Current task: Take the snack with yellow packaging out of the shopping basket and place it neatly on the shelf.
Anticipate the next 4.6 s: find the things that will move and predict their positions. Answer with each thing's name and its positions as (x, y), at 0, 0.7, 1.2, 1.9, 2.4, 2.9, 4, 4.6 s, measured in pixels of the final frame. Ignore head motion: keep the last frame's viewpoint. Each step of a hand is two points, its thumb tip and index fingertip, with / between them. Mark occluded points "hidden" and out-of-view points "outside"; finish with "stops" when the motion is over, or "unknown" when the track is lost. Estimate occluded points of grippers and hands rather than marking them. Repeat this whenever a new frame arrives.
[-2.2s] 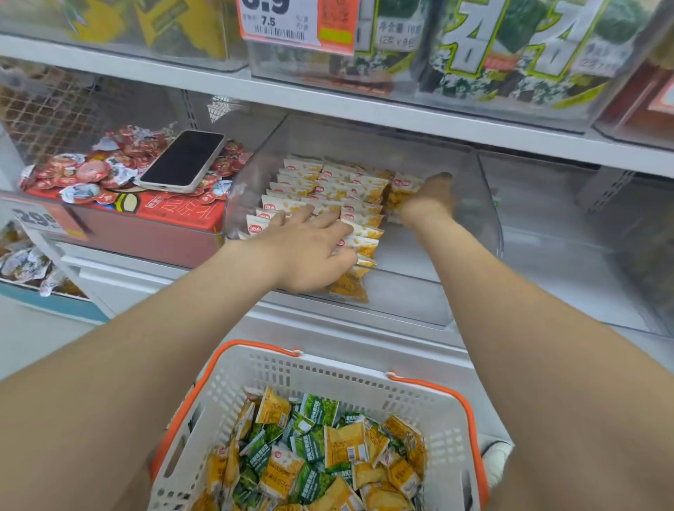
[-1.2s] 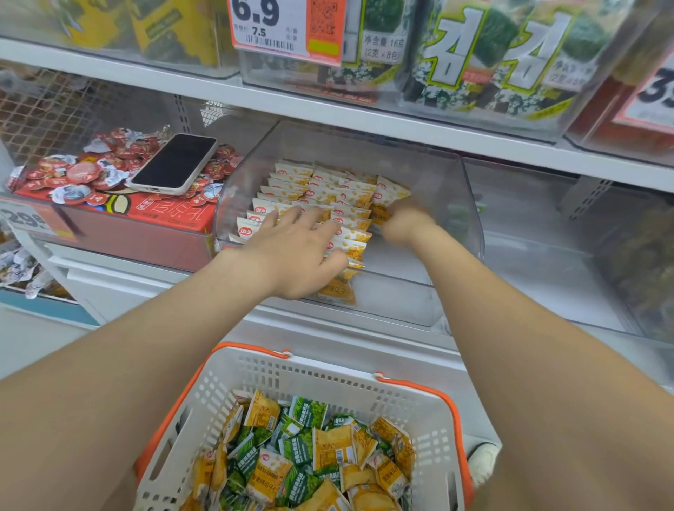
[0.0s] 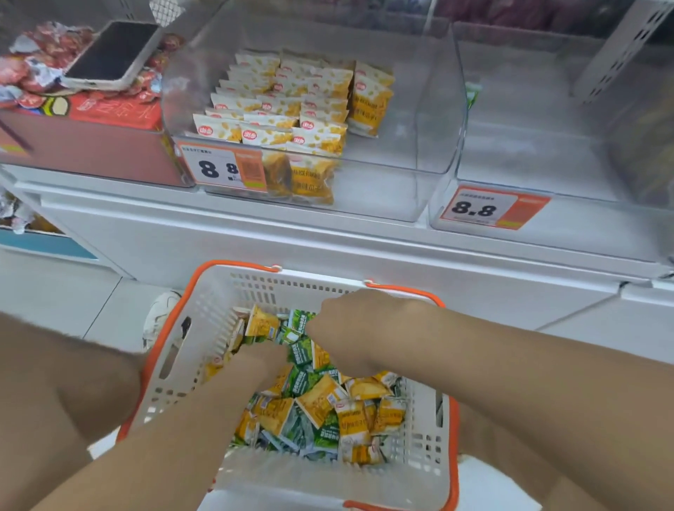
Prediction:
yellow and white snack packet: (297, 335) (328, 293) (340, 204) (373, 109) (365, 110) stops

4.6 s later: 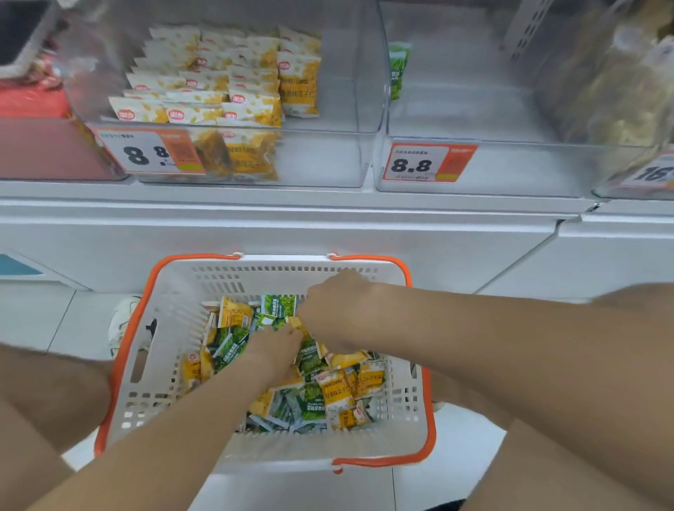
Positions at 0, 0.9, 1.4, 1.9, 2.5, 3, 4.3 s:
yellow and white snack packet: (292, 371) (290, 158) (271, 76) (295, 108) (296, 85) stops
left hand: (290, 369)/(293, 339) (266, 153)/(281, 167) (246, 97)/(246, 92) (228, 105)/(242, 114) (230, 103)/(248, 122) (237, 120)/(238, 109) (308, 369)/(319, 371)
right hand: (332, 322)/(320, 317) (286, 131)/(317, 169) (256, 85)/(275, 79) (310, 105)/(310, 93) (309, 92)/(333, 32) (303, 61)/(273, 59) (359, 319)/(354, 325)

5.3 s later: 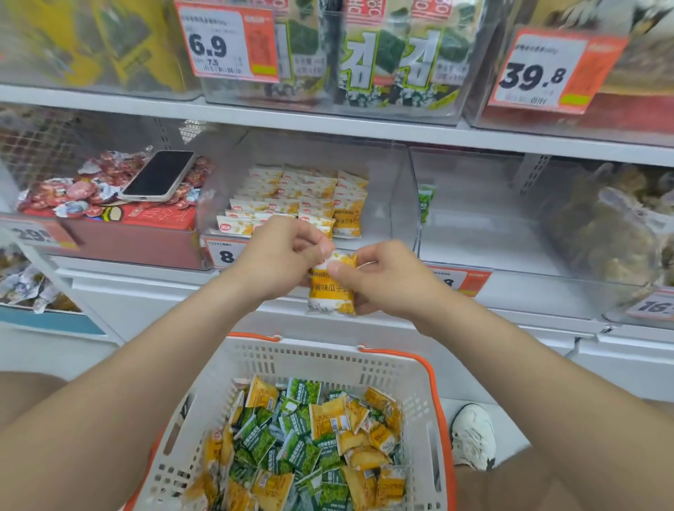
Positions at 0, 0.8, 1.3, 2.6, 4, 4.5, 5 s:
yellow and white snack packet: (332, 283) (348, 223) (344, 217) (341, 211) stops
yellow and white snack packet: (262, 394) (262, 394) (262, 394) (267, 395) (319, 261) (330, 242) (347, 218)
left hand: (326, 247)/(329, 254) (316, 243)/(313, 216) (315, 244)/(312, 234) (250, 393)/(253, 384) (324, 227)/(311, 246) (312, 199)/(310, 227) (302, 236)/(298, 252)
right hand: (328, 269)/(348, 284) (359, 217)/(363, 212) (340, 230)/(356, 204) (319, 379)/(313, 382) (318, 264)/(326, 236) (335, 240)/(338, 240) (358, 225)/(363, 215)

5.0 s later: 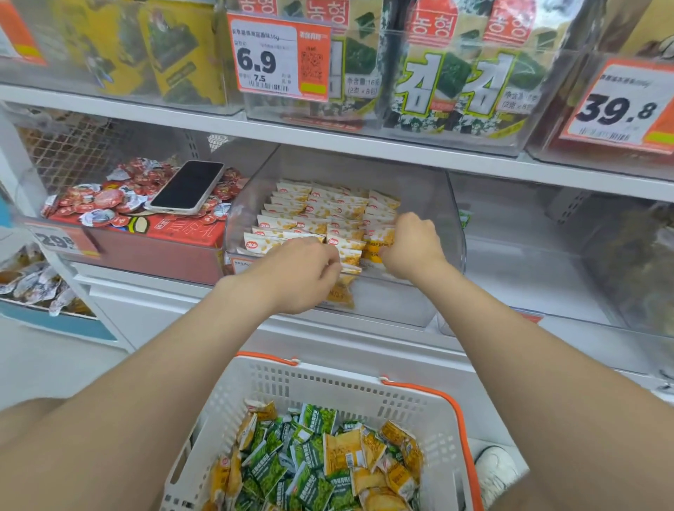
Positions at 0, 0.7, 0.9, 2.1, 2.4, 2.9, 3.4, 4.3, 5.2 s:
yellow and white snack packet: hidden hidden hidden (245, 437) (280, 414) (347, 304) (392, 224) (372, 260) (372, 264)
left hand: (335, 263)/(329, 279) (324, 271)/(325, 257) (300, 295)/(313, 294) (214, 459)/(224, 448) (261, 399)/(270, 399) (318, 314)/(316, 307) (318, 273)/(326, 266) (322, 282)/(343, 272) (245, 456)/(249, 451)
right hand: (391, 251)/(398, 242) (390, 249)/(393, 249) (359, 253)/(360, 266) (298, 455)/(306, 468) (340, 408)/(336, 416) (353, 294)/(362, 294) (398, 235)/(400, 212) (387, 259)/(392, 247) (314, 485)/(316, 490)

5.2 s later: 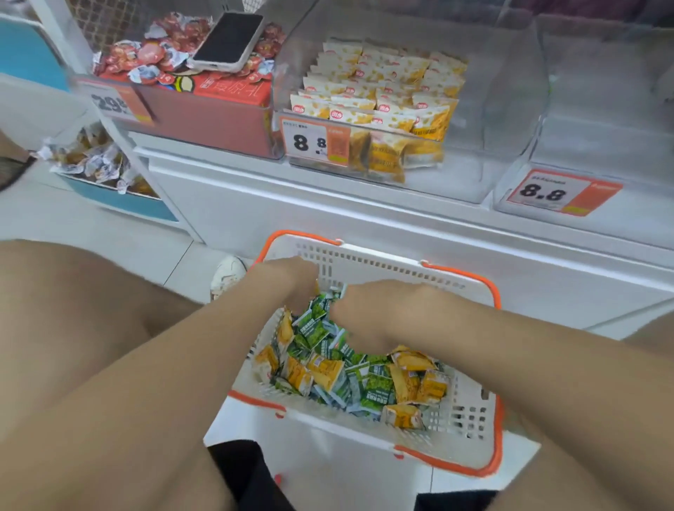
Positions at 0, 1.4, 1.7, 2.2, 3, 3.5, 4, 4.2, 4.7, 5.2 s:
yellow and white snack packet: hidden (287, 338) (346, 276) (410, 167) (432, 106) (448, 54) (456, 85) (432, 140) (433, 144) (423, 144)
left hand: (296, 308)/(300, 304) (272, 335)/(286, 337) (327, 268)/(339, 273) (403, 136)/(403, 139) (411, 60)/(411, 95) (420, 105)/(407, 94) (383, 115)/(389, 128) (378, 127)/(385, 147) (378, 140)/(399, 143) (378, 139)/(400, 125)
right hand: (358, 326)/(359, 331) (345, 312)/(341, 316) (375, 275)/(366, 257) (379, 160)/(402, 187) (412, 126)/(418, 108) (443, 40)/(432, 64) (452, 81)/(462, 69) (429, 138)/(438, 123) (442, 135)/(445, 125) (422, 131)/(458, 97)

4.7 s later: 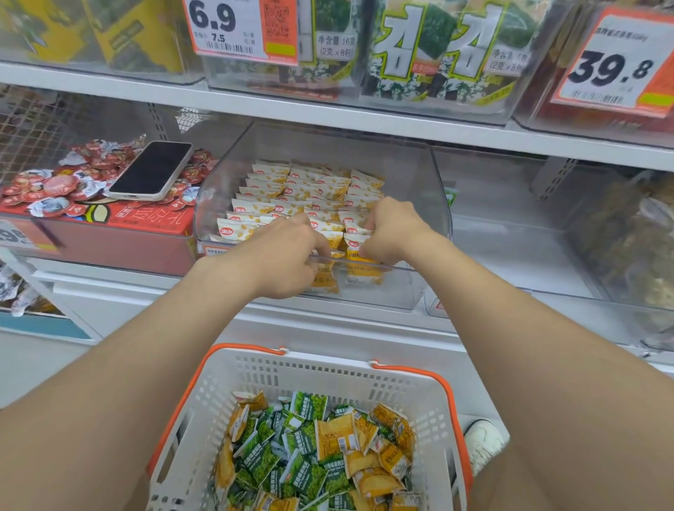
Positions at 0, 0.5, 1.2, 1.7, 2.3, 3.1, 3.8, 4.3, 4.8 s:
yellow and white snack packet: (238, 421) (238, 421) hidden hidden (304, 417) (365, 287) (364, 235) (362, 271) (352, 265)
left hand: (308, 261)/(329, 260) (307, 261)/(328, 245) (239, 426)/(244, 418) (240, 429)/(248, 415) (300, 405)/(290, 414) (347, 294)/(345, 268) (309, 259)/(323, 260) (324, 277)/(319, 269) (318, 272)/(308, 265)
right hand: (370, 247)/(371, 237) (350, 246)/(379, 213) (325, 427)/(326, 438) (314, 437)/(310, 445) (332, 396)/(330, 406) (358, 280)/(375, 250) (364, 242)/(362, 213) (358, 277)/(370, 257) (349, 266)/(358, 252)

